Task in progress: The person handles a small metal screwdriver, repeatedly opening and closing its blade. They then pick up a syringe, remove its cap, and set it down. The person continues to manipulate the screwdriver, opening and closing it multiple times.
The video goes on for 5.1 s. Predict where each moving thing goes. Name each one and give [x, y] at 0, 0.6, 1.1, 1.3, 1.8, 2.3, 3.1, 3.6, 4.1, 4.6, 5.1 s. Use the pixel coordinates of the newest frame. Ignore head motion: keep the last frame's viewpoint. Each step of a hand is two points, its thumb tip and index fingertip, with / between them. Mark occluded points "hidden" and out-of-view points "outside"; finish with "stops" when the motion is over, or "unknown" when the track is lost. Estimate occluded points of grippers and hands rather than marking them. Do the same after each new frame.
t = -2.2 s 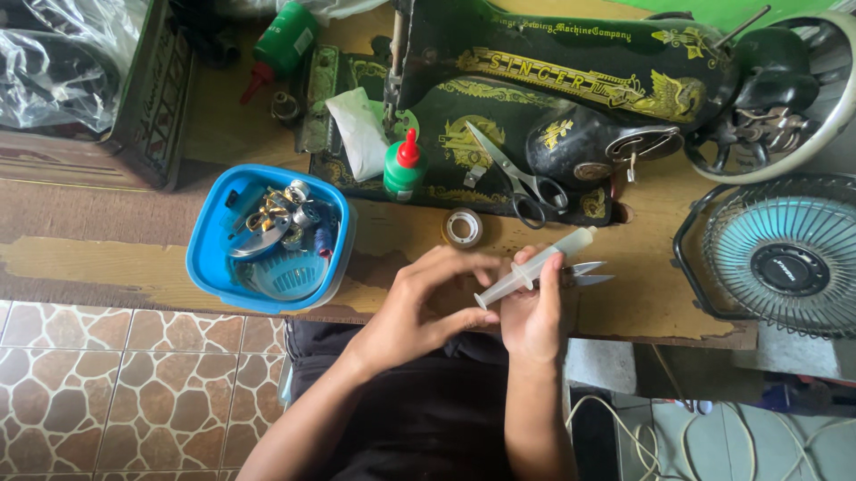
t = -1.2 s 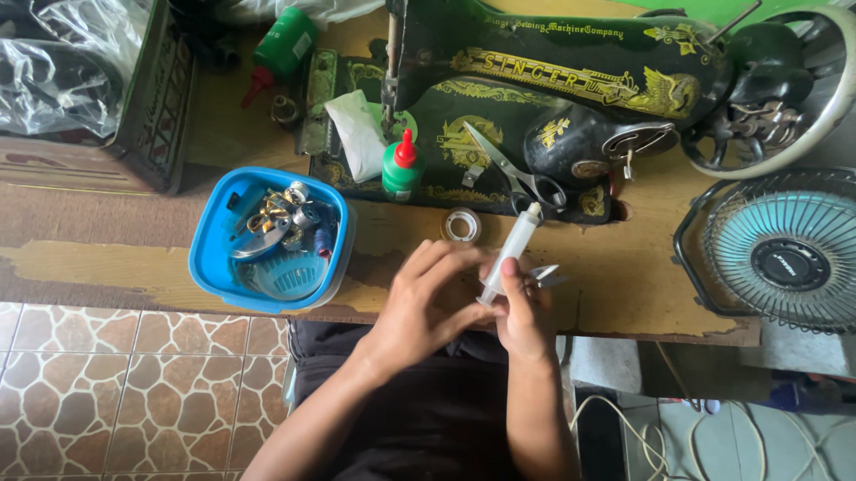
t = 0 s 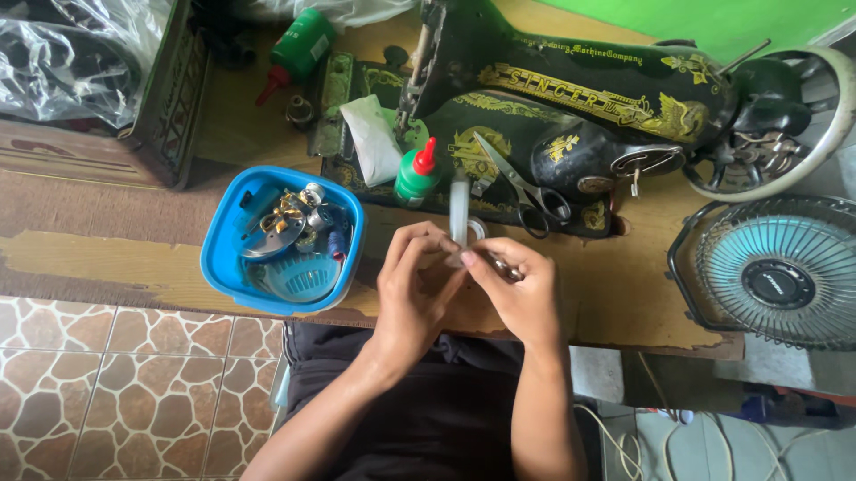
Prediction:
clear plastic syringe: [459, 212] [451, 189] [444, 186] stops
small metal thread snips: [503, 267] [498, 227] [519, 232] [517, 268] [484, 275] [489, 288] [481, 283] [487, 277] [479, 272] [478, 274] [464, 261]
left hand: [464, 270]/[448, 246] [458, 268]/[448, 235] [466, 271]/[459, 245] [475, 278]/[466, 237] [472, 283]/[476, 252] [471, 291]/[476, 275] [475, 289]/[475, 276] [471, 288]/[473, 249] [465, 277]/[471, 243] [466, 272]/[473, 257] [452, 263]/[458, 228]
right hand: [469, 257]/[466, 252] [468, 219]/[470, 210] [487, 233]/[492, 213] [496, 268]/[496, 233] [483, 293]/[491, 263] [494, 300]/[498, 276] [508, 292]/[495, 288] [492, 297]/[502, 270] [483, 300]/[489, 271] [481, 294]/[484, 278] [479, 301]/[485, 281]

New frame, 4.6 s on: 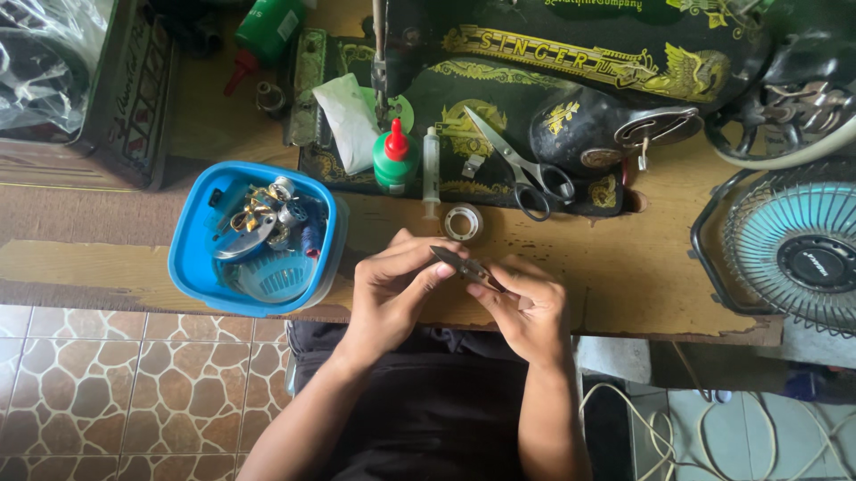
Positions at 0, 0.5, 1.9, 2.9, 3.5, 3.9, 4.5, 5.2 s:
small metal thread snips: [467, 267] [451, 254] [498, 283] [485, 289] [464, 263] [460, 266] [460, 265] [474, 262]
left hand: [450, 268]/[458, 251] [434, 259]/[440, 220] [478, 302]/[480, 268] [472, 306]/[469, 270] [445, 274]/[447, 251] [448, 280]/[453, 246] [453, 286]/[449, 240] [453, 281]/[453, 237]
right hand: [475, 286]/[476, 270] [471, 295]/[477, 274] [504, 298]/[510, 278] [496, 318]/[500, 276] [506, 300]/[512, 256] [493, 297]/[502, 262] [457, 307]/[476, 271] [469, 285]/[481, 270]

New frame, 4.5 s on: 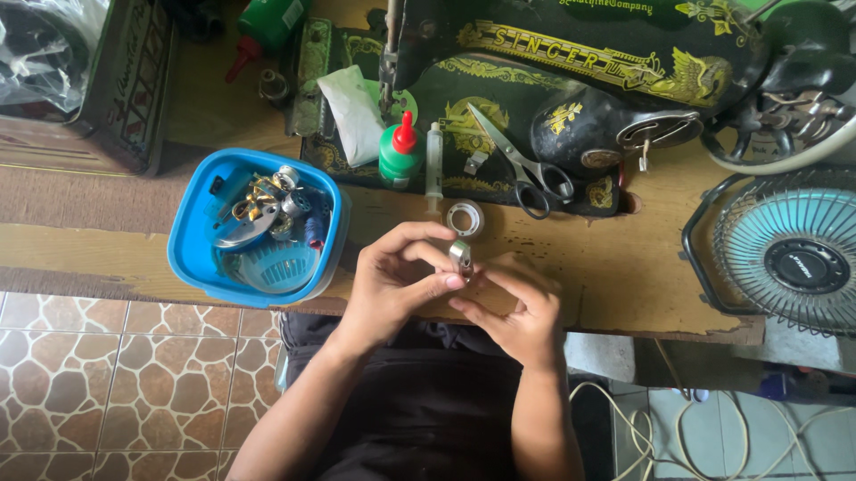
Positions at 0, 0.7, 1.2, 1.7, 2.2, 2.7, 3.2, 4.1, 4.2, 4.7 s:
small metal thread snips: [463, 259] [476, 257] [477, 259] [476, 262] [489, 256] [480, 257] [481, 260] [478, 256] [476, 257] [470, 256]
left hand: [456, 280]/[452, 234] [455, 275]/[456, 231] [454, 275]/[457, 233] [455, 274]/[458, 234] [451, 271]/[458, 233] [450, 269]/[458, 232] [448, 265]/[457, 233] [464, 284]/[471, 236] [467, 284]/[479, 250] [465, 281]/[474, 259]
right hand: [458, 301]/[478, 266] [470, 280]/[483, 264] [472, 278]/[480, 266] [471, 277]/[477, 266] [478, 277]/[485, 265] [470, 280]/[483, 268] [476, 277]/[480, 266] [468, 285]/[478, 271] stops

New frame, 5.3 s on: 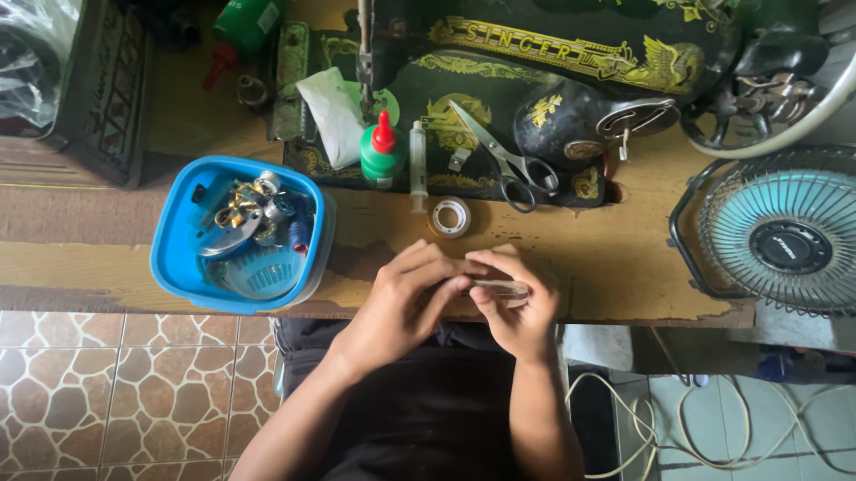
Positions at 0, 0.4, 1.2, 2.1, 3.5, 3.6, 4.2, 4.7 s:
small metal thread snips: [495, 285] [504, 281] [494, 268] [516, 262] [471, 276] [471, 276] [463, 272] [429, 260]
left hand: [466, 284]/[473, 271] [470, 292]/[470, 265] [441, 261]/[445, 248] [440, 254]/[445, 241] [446, 282]/[447, 263] [446, 282]/[446, 264] [444, 286]/[450, 247] [400, 249]/[399, 217]
right hand: [471, 289]/[478, 254] [537, 269]/[520, 266] [504, 270]/[508, 256] [538, 275]/[531, 257] [479, 291]/[482, 265] [480, 291]/[483, 267] [473, 294]/[477, 262] [452, 296]/[459, 290]

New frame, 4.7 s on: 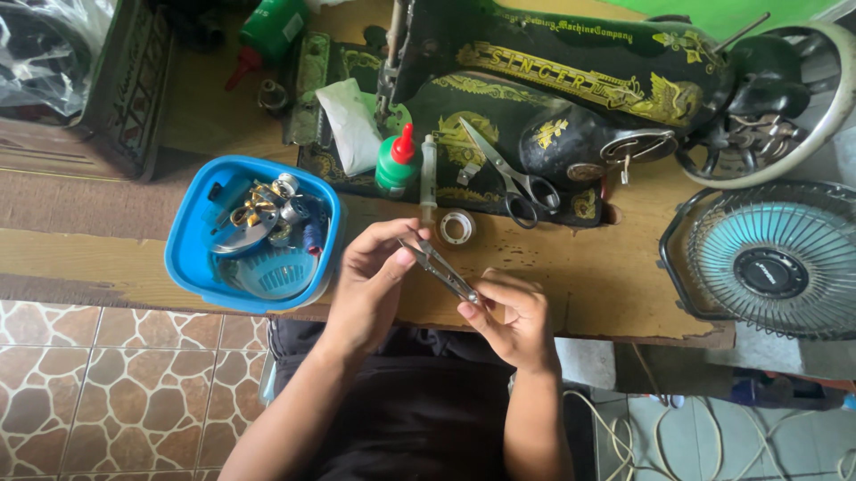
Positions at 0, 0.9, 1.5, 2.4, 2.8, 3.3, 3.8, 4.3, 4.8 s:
small metal thread snips: [440, 269] [438, 253] [474, 270] [488, 275] [457, 263] [458, 259] [468, 255] stops
left hand: [413, 257]/[414, 226] [440, 262]/[445, 228] [477, 292]/[489, 252] [458, 286]/[461, 254] [438, 267]/[442, 235] [453, 279]/[453, 239] [453, 278]/[459, 237] [445, 275]/[454, 241] [444, 273]/[456, 243]
right hand: [460, 304]/[466, 299] [474, 295]/[471, 287] [480, 301]/[499, 259] [512, 303]/[525, 277] [477, 296]/[486, 263] [464, 296]/[475, 265] [467, 290]/[477, 270] stops

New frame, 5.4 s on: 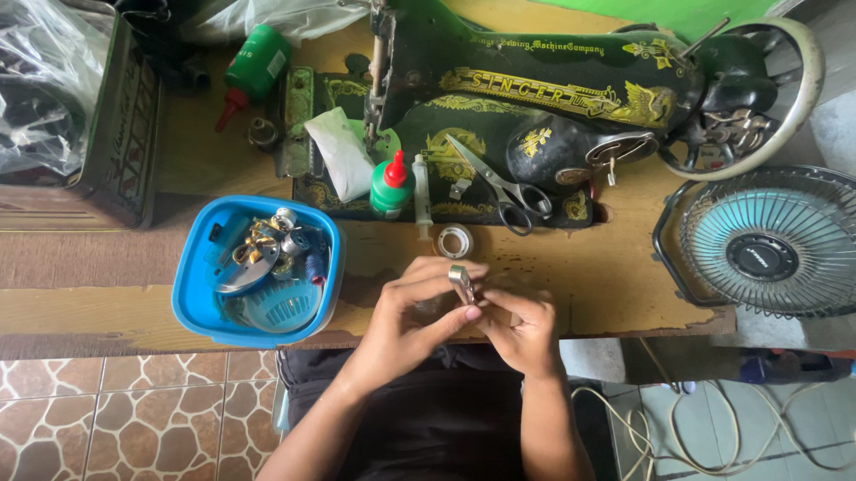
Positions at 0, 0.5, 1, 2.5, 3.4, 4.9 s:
small metal thread snips: [464, 285] [464, 291] [472, 274] [486, 285] [489, 280] [457, 276]
left hand: [475, 314]/[478, 282] [478, 321]/[481, 295] [473, 308]/[480, 277] [458, 296]/[452, 255] [446, 291]/[446, 255] [441, 284]/[449, 256]
right hand: [472, 314]/[477, 291] [470, 318]/[480, 294] [494, 308]/[492, 270] [498, 306]/[499, 278] [487, 296]/[492, 267] [485, 308]/[486, 282]

